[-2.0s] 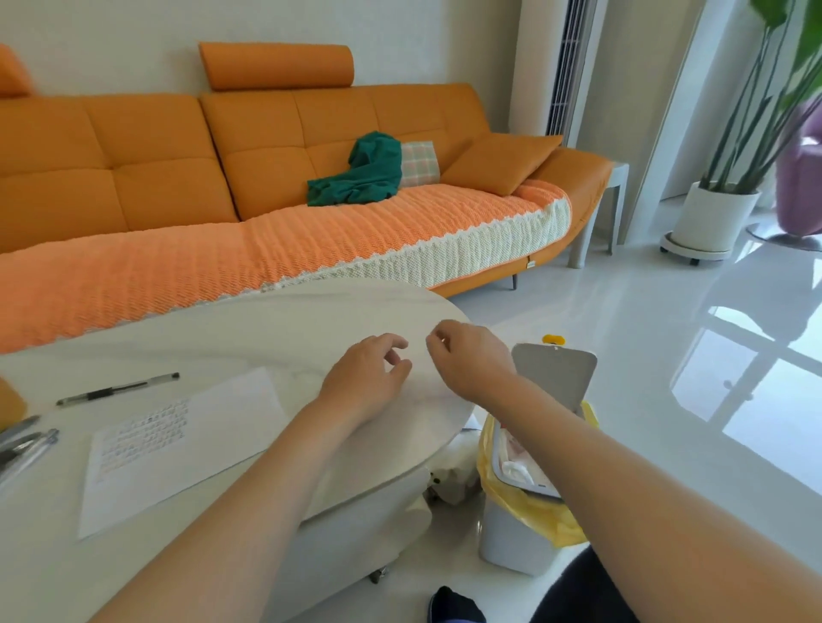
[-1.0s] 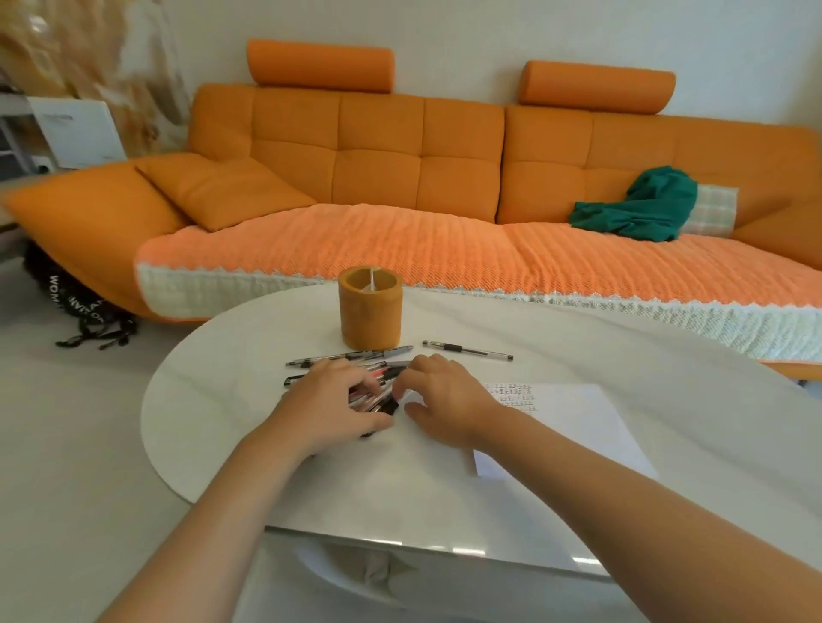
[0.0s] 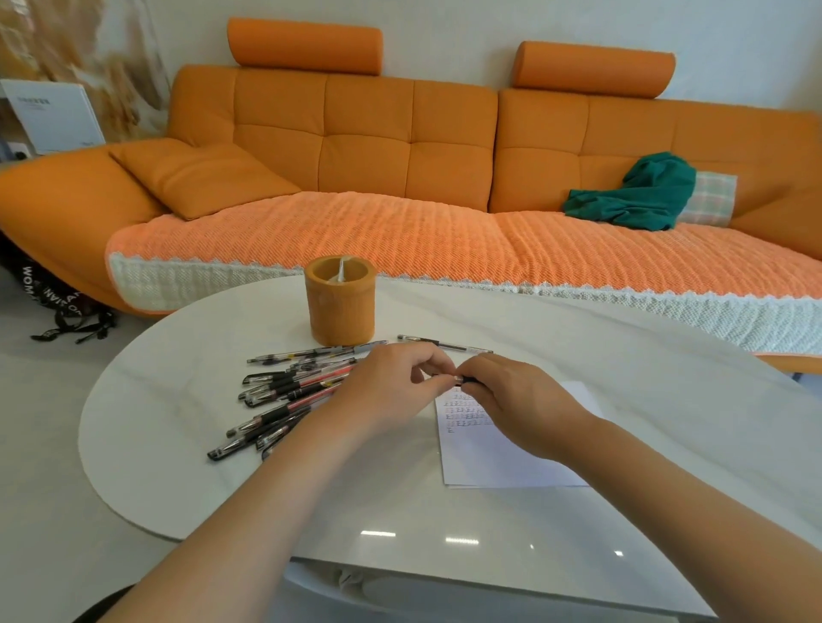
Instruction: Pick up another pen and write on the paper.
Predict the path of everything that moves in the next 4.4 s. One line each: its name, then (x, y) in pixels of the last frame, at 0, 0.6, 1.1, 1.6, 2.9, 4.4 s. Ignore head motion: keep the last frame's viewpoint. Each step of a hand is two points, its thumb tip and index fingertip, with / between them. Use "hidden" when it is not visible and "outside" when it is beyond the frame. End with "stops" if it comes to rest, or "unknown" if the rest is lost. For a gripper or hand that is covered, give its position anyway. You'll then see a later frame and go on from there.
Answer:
clear gel pen with black grip: (467, 380) (487, 396) (506, 373) (514, 389) (511, 413) (510, 389)
left hand: (455, 377)/(457, 374) (464, 392)/(466, 389) (443, 385)/(442, 385) (455, 409)/(449, 390) (458, 417)/(454, 386) (445, 401)/(443, 391)
right hand: (466, 380)/(457, 382) (468, 390)/(468, 395) (509, 374)/(481, 373) (480, 404)/(462, 399) (462, 425)/(480, 425) (475, 390)/(458, 376)

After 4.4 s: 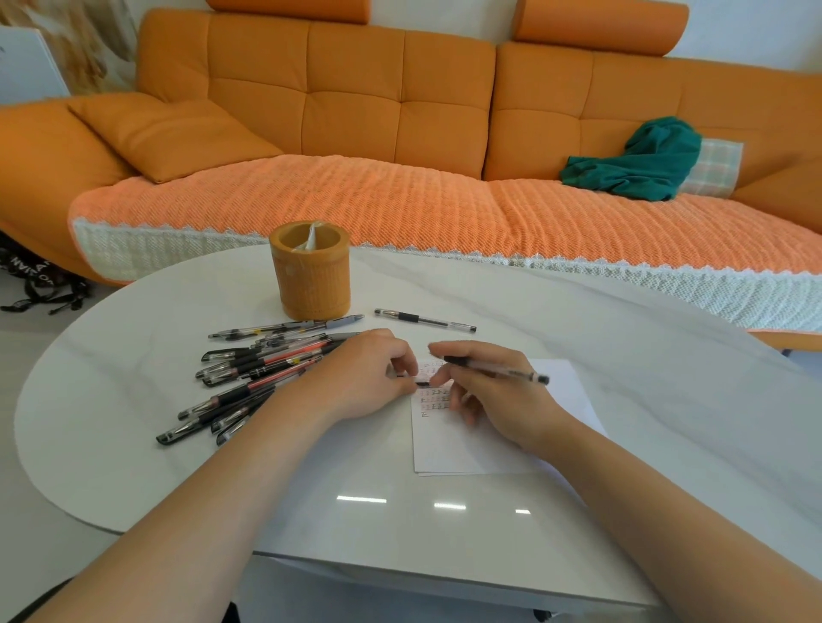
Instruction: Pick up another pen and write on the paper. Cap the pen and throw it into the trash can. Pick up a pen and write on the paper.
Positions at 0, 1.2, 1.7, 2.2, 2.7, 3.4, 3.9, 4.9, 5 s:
clear gel pen with black grip: (489, 369) (466, 373) (490, 383) (507, 384) (708, 425) outside hidden hidden hidden
left hand: (420, 380)/(419, 369) (434, 368)/(432, 366) (449, 389)/(449, 394) (466, 374)/(473, 372) (674, 410)/(678, 398) outside outside (338, 377)/(334, 363) (325, 379)/(320, 364)
right hand: (453, 369)/(434, 355) (465, 363)/(440, 368) (430, 401)/(495, 400) (484, 393)/(492, 387) (704, 428)/(693, 422) outside outside (378, 375)/(358, 360) (362, 371)/(340, 356)

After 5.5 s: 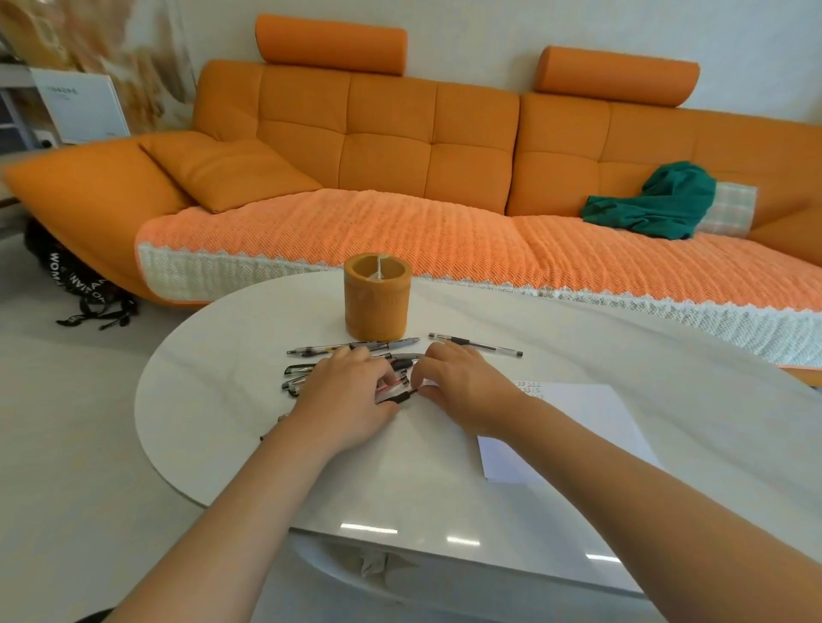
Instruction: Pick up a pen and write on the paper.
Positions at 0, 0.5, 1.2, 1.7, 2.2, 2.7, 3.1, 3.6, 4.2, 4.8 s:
clear gel pen with black grip: (398, 397) (480, 375) (525, 387) (537, 395) (517, 420) (549, 393) (546, 404) (546, 409) stops
left hand: (404, 395)/(399, 374) (453, 375)/(447, 381) (505, 381)/(502, 375) (491, 388)/(493, 383) (475, 390)/(469, 381) (494, 408)/(488, 380) (496, 411)/(487, 383) stops
right hand: (418, 385)/(416, 382) (496, 373)/(485, 368) (505, 386)/(500, 389) (502, 381)/(494, 388) (530, 402)/(490, 382) (513, 419)/(509, 415) (501, 419)/(516, 417) stops

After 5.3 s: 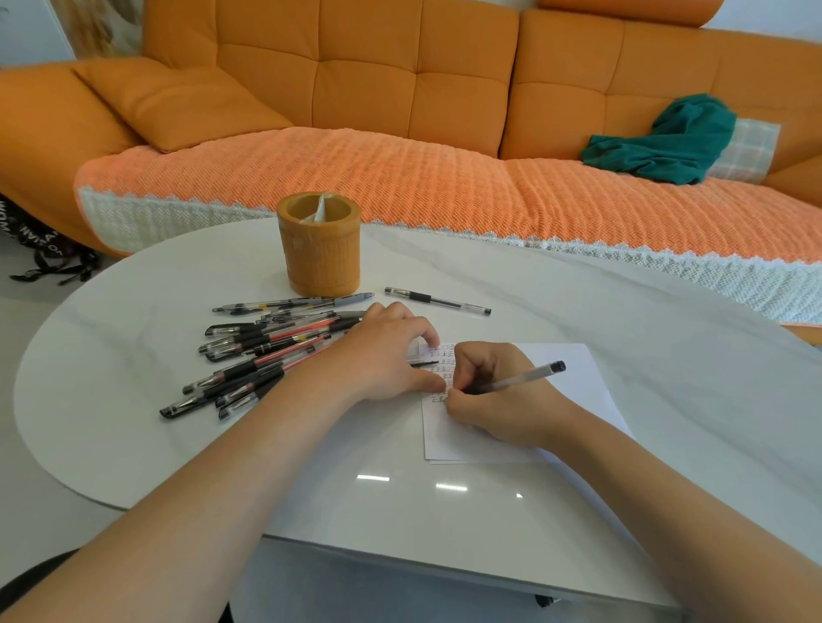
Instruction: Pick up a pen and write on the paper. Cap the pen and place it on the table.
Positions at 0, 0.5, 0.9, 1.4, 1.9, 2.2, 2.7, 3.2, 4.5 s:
clear gel pen with black grip: (506, 382) (519, 356) (497, 359) (486, 342) (491, 359) (509, 365) (468, 349) (446, 334) (421, 305)
left hand: (449, 382)/(444, 341) (444, 370)/(440, 336) (424, 360)/(420, 353) (422, 338)/(423, 331) (463, 354)/(457, 354) (466, 364)/(463, 380) (429, 333)/(435, 337) (369, 332)/(383, 302) (334, 365)/(324, 355)
right hand: (453, 396)/(472, 395) (467, 354)/(463, 351) (506, 330)/(464, 317) (476, 340)/(462, 331) (454, 368)/(481, 376) (440, 380)/(509, 384) (450, 369)/(451, 332) (459, 335)/(445, 327) (342, 363)/(341, 348)

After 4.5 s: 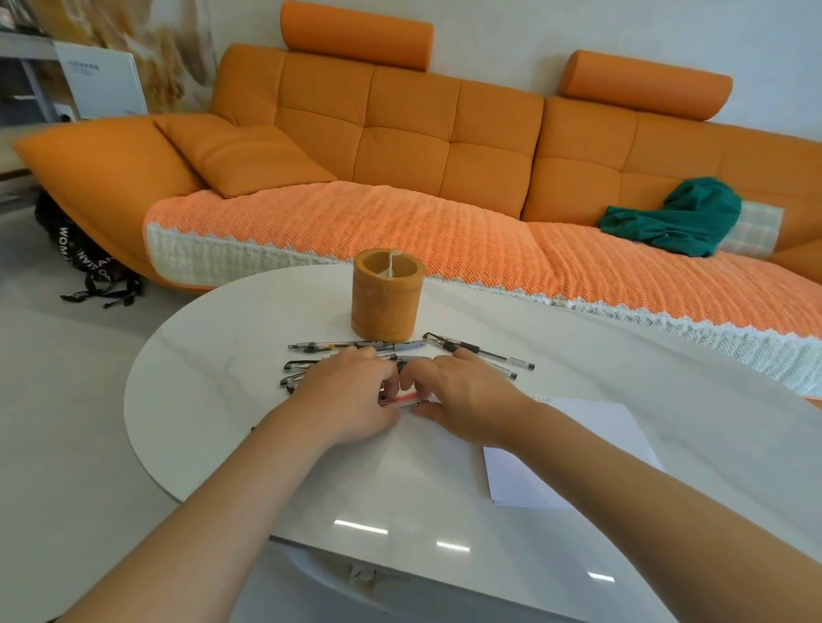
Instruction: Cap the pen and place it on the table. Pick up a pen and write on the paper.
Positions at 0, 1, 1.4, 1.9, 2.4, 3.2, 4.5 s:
clear gel pen with black grip: (401, 399) (523, 402) (545, 413) (551, 417) (555, 413) (572, 409) (569, 433)
left hand: (405, 406)/(396, 396) (506, 398)/(506, 377) (513, 411)/(520, 400) (504, 407)/(511, 404) (482, 386)/(489, 384) (501, 426)/(489, 402) (505, 432)/(491, 402)
right hand: (410, 404)/(409, 390) (537, 403)/(520, 397) (547, 419)/(516, 403) (515, 405)/(510, 413) (553, 403)/(528, 392) (526, 430)/(525, 424) (517, 442)/(532, 445)

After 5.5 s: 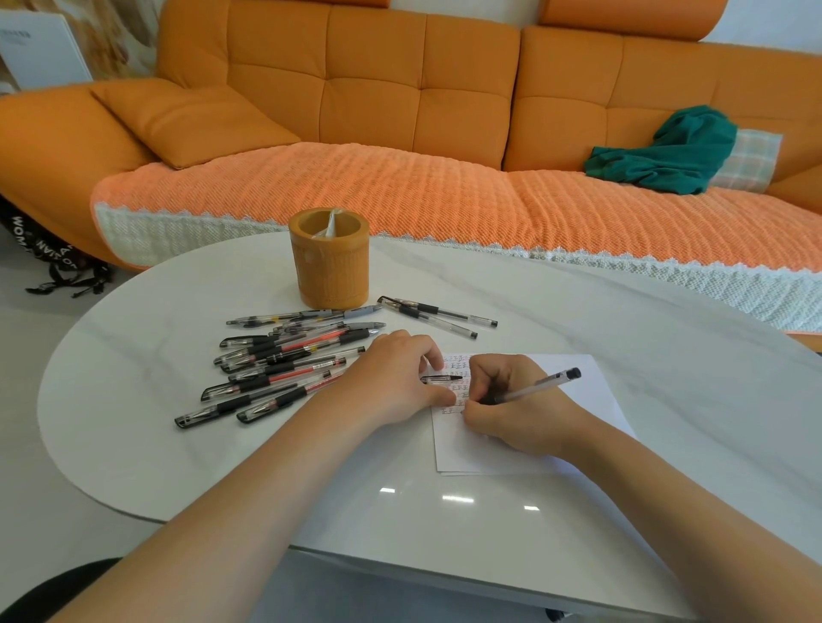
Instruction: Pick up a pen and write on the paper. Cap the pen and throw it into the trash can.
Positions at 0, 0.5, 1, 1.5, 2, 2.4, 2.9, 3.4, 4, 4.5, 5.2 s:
clear gel pen with black grip: (524, 390) (518, 376) (514, 359) (494, 372) (530, 393) (582, 403) outside outside hidden hidden hidden
red-ink gel pen with black grip: (294, 396) (294, 396) (294, 396) (294, 396) (294, 396) (294, 396) (294, 396) (294, 396) (294, 396) (294, 396) (321, 384)
left hand: (458, 392)/(445, 363) (441, 379)/(442, 368) (434, 341)/(443, 346) (455, 362)/(463, 372) (498, 397)/(490, 405) (537, 383)/(532, 401) outside outside outside (572, 385)/(571, 369) (317, 385)/(317, 380)
right hand: (469, 408)/(485, 408) (495, 361)/(466, 348) (493, 358)/(480, 338) (478, 371)/(460, 373) (466, 402)/(523, 408) (551, 405)/(548, 392) outside outside outside (616, 410)/(594, 390) (352, 370)/(348, 360)

